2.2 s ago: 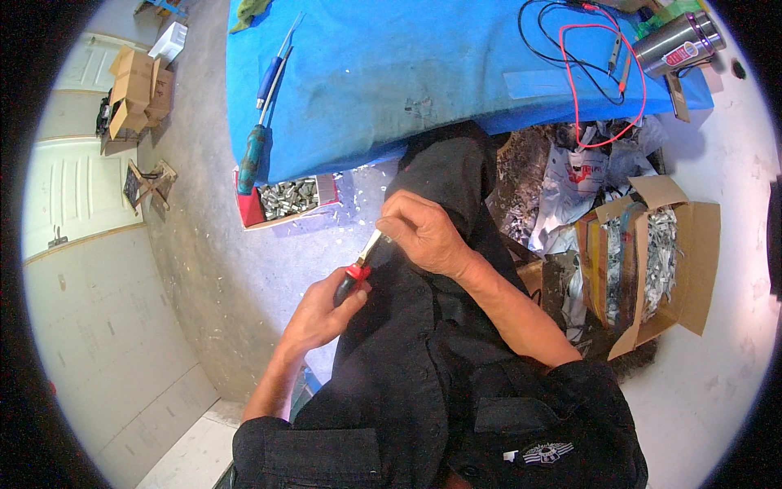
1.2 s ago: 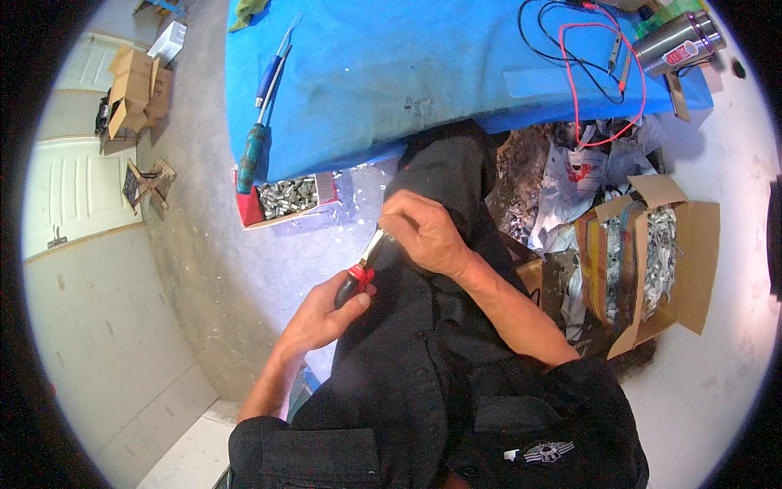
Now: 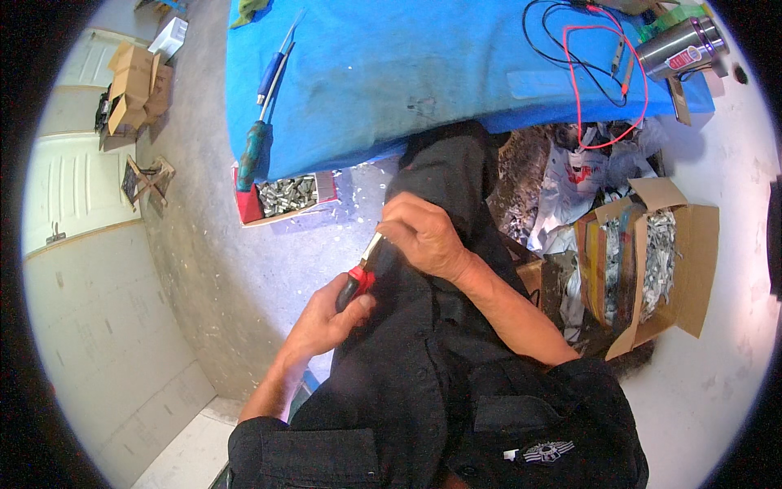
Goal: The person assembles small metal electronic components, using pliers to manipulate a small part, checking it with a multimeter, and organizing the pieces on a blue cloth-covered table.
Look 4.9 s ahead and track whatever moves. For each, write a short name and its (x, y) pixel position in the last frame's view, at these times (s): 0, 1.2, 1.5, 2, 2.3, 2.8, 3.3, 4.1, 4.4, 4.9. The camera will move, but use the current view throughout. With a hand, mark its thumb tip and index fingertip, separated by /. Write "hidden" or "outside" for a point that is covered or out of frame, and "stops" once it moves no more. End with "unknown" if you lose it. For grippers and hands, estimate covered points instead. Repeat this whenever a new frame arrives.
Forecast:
red and black pliers: (360, 275) (355, 258) (351, 247) (338, 245) (356, 263) (367, 275) (366, 275) (350, 271) (350, 268) (347, 263)
small silver metal cylinder: hidden (394, 223) (399, 219) (406, 217) (404, 229) (400, 246) (401, 249) (399, 227) (399, 226) (409, 222)
left hand: (369, 300)/(367, 287) (351, 277)/(346, 255) (338, 263)/(335, 238) (348, 265)/(340, 251) (361, 284)/(351, 265) (374, 298)/(372, 278) (366, 301)/(358, 277) (350, 286)/(348, 277) (349, 285)/(343, 273) (347, 285)/(338, 263)
right hand: (378, 230)/(388, 225) (387, 200)/(390, 217) (396, 186)/(392, 213) (410, 182)/(399, 207) (410, 196)/(397, 207) (395, 217)/(387, 191) (394, 222)/(382, 195) (398, 236)/(396, 230) (396, 235)/(397, 223) (406, 237)/(406, 214)

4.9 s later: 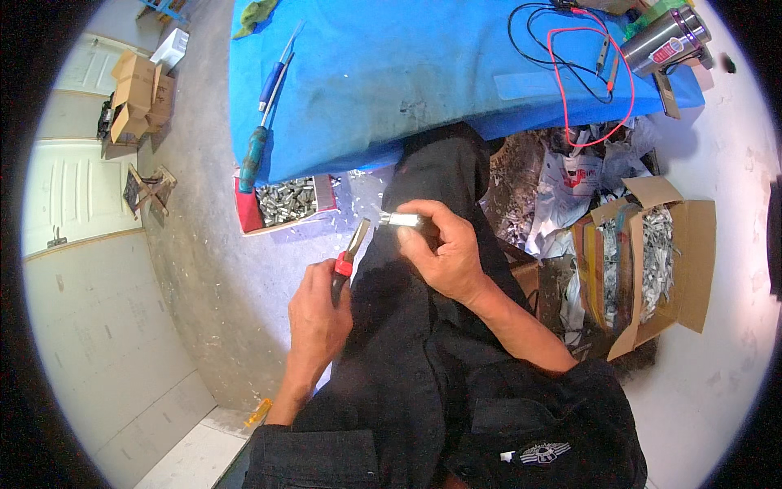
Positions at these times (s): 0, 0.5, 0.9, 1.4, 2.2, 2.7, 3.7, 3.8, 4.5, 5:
small silver metal cylinder: (403, 220) (399, 231) (395, 236) (394, 240) (390, 242) (386, 246) (376, 245) (377, 243) (376, 239) (381, 245)
left hand: (345, 284)/(336, 262) (342, 277)/(335, 255) (338, 275)/(330, 243) (334, 278)/(327, 249) (332, 287)/(330, 261) (334, 289)/(328, 264) (331, 285)/(328, 261) (338, 285)/(334, 262) (365, 285)/(362, 271) (360, 284)/(360, 272)
right hand: (401, 235)/(401, 213) (401, 241)/(401, 218) (396, 246)/(396, 223) (397, 250)/(393, 229) (393, 253)/(393, 226) (387, 258)/(389, 230) (383, 250)/(382, 253) (383, 252)/(380, 249) (386, 247)/(373, 237) (390, 253)/(383, 269)

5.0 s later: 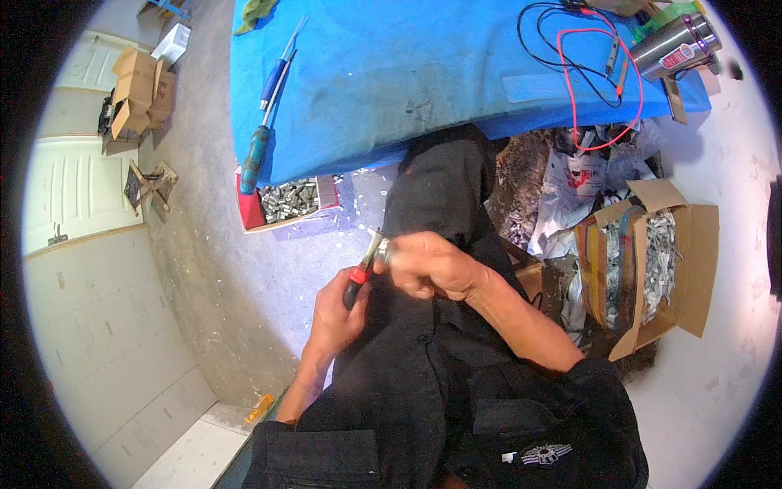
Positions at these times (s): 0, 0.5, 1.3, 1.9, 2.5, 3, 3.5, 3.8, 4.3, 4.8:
red and black pliers: (359, 274) (341, 261) (365, 266) (345, 251) (376, 239) (385, 240) (391, 237) (385, 231) (358, 212) (333, 161)
small silver metal cylinder: (385, 249) (400, 235) (409, 233) (654, 223) (630, 188) (597, 162) (565, 155) (544, 149) (510, 136) (470, 115)
left hand: (363, 286)/(363, 274) (346, 275)/(344, 265) (370, 282)/(364, 258) (350, 265)/(349, 255) (380, 258)/(378, 244) (388, 261)/(384, 246) (397, 257)/(389, 243) (393, 253)/(384, 244) (370, 235)/(360, 222) (344, 189)/(329, 170)
right hand: (394, 257)/(387, 273) (393, 250)/(386, 236) (391, 243)/(390, 229) (673, 218)/(662, 218) (634, 187)/(627, 174) (605, 158)/(593, 153) (573, 151)/(562, 150) (555, 145)/(542, 144) (527, 134)/(515, 131) (478, 123)/(478, 110)

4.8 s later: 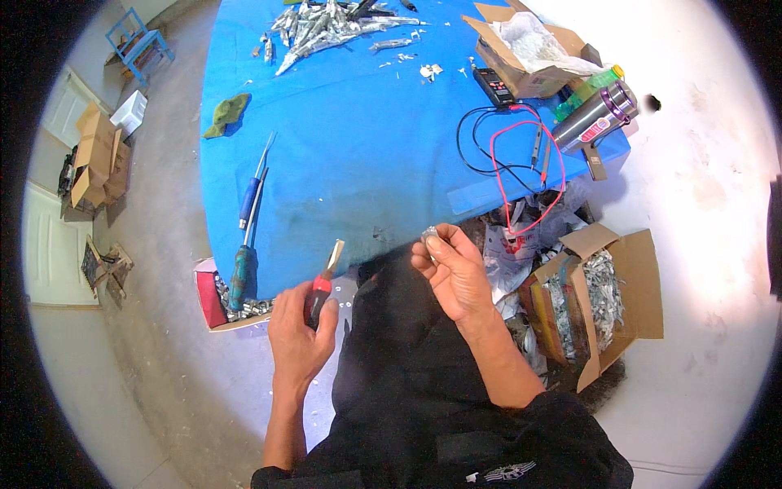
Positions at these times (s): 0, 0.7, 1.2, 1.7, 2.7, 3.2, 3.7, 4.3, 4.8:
red and black pliers: (321, 282) (388, 169) (387, 167) (385, 164) stops
small silver metal cylinder: (430, 237) (442, 147) (434, 152) (422, 153) (412, 155) stops
left hand: (331, 304)/(315, 288) (379, 192)/(377, 163) (380, 191)/(376, 176) (382, 189)/(376, 175) (382, 191)/(375, 154) (379, 193)/(368, 153) (363, 175)/(352, 150) (373, 180)/(371, 161) (417, 152)/(410, 146)
right hand: (435, 240)/(433, 228) (436, 158)/(441, 144) (432, 167)/(436, 151) (424, 168)/(426, 150) (415, 170)/(416, 150) (432, 167)/(428, 136) (539, 150)/(554, 162) (529, 156)/(537, 164) (544, 127)/(536, 131)

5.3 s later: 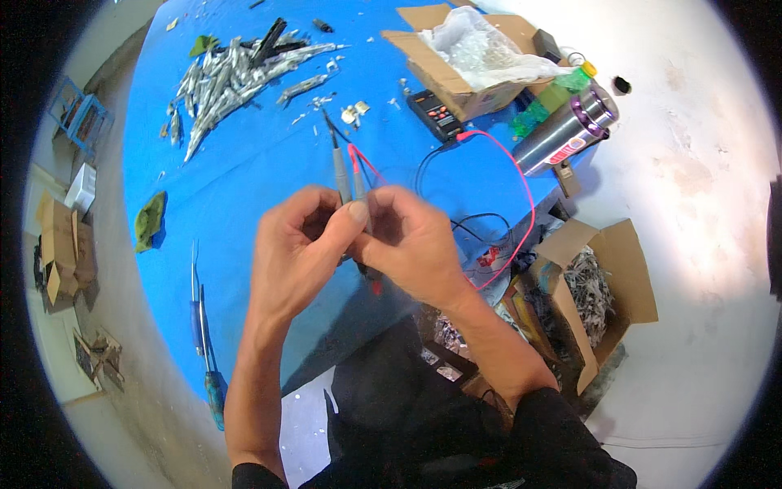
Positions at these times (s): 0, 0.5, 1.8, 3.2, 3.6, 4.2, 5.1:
grey probe with black lead: (342, 183) (267, 214) (279, 211) (281, 212) (281, 212) (283, 213) (415, 228)
grey probe with red lead: (362, 208) (410, 216) (414, 236) (409, 235) (409, 235) (409, 234) (436, 235)
left hand: (359, 209)/(350, 218) (251, 198)/(269, 201) (287, 209)/(289, 202) (289, 210)/(290, 201) (290, 209)/(290, 202) (291, 209)/(291, 202) (415, 268)/(414, 216)
right hand: (343, 234)/(359, 219) (440, 193)/(414, 209) (411, 226)/(405, 232) (402, 226)/(400, 231) (402, 226)/(401, 230) (404, 225)/(401, 228) (405, 240)/(400, 233)

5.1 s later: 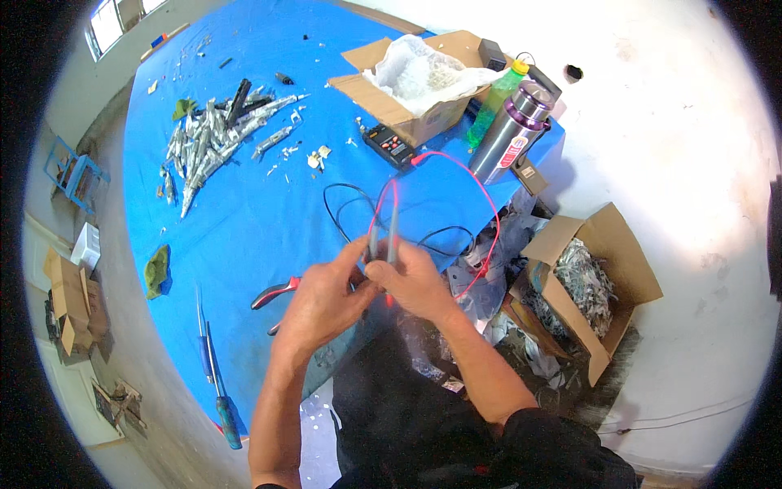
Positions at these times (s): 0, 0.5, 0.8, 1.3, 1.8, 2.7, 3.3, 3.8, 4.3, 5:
red and black pliers: (286, 295) (286, 295) (286, 295) (293, 291) (301, 287) (297, 290) (297, 289) (297, 288) (300, 287) (297, 292)
small silver metal cylinder: (318, 273) (318, 273) (318, 273) (310, 273) (280, 291) hidden hidden hidden hidden hidden
grey probe with black lead: (373, 251) (442, 217) stops
grey probe with red lead: (392, 254) (451, 213) (450, 189) (458, 205) stops
teal-handled screwdriver: (221, 395) (221, 395) (221, 395) (221, 395) (221, 395) (221, 395) (221, 395) (221, 395) (222, 393) (187, 348)
left hand: (379, 285)/(372, 241) (326, 286)/(310, 261) (306, 299)/(287, 281) (310, 284)/(303, 266) (287, 298)/(284, 292) (273, 452)/(284, 453) (332, 454)/(321, 447) (268, 482)/(268, 479) (245, 411)/(219, 404) (193, 363)/(184, 356)
right hand: (366, 262)/(365, 257) (428, 206)/(443, 220) (440, 193)/(458, 191) (335, 288)/(335, 256) (328, 285)/(327, 264) (336, 267)/(335, 249) (339, 261)/(340, 245) (342, 259)/(344, 244) (347, 262)/(347, 250) (348, 273)/(346, 258)

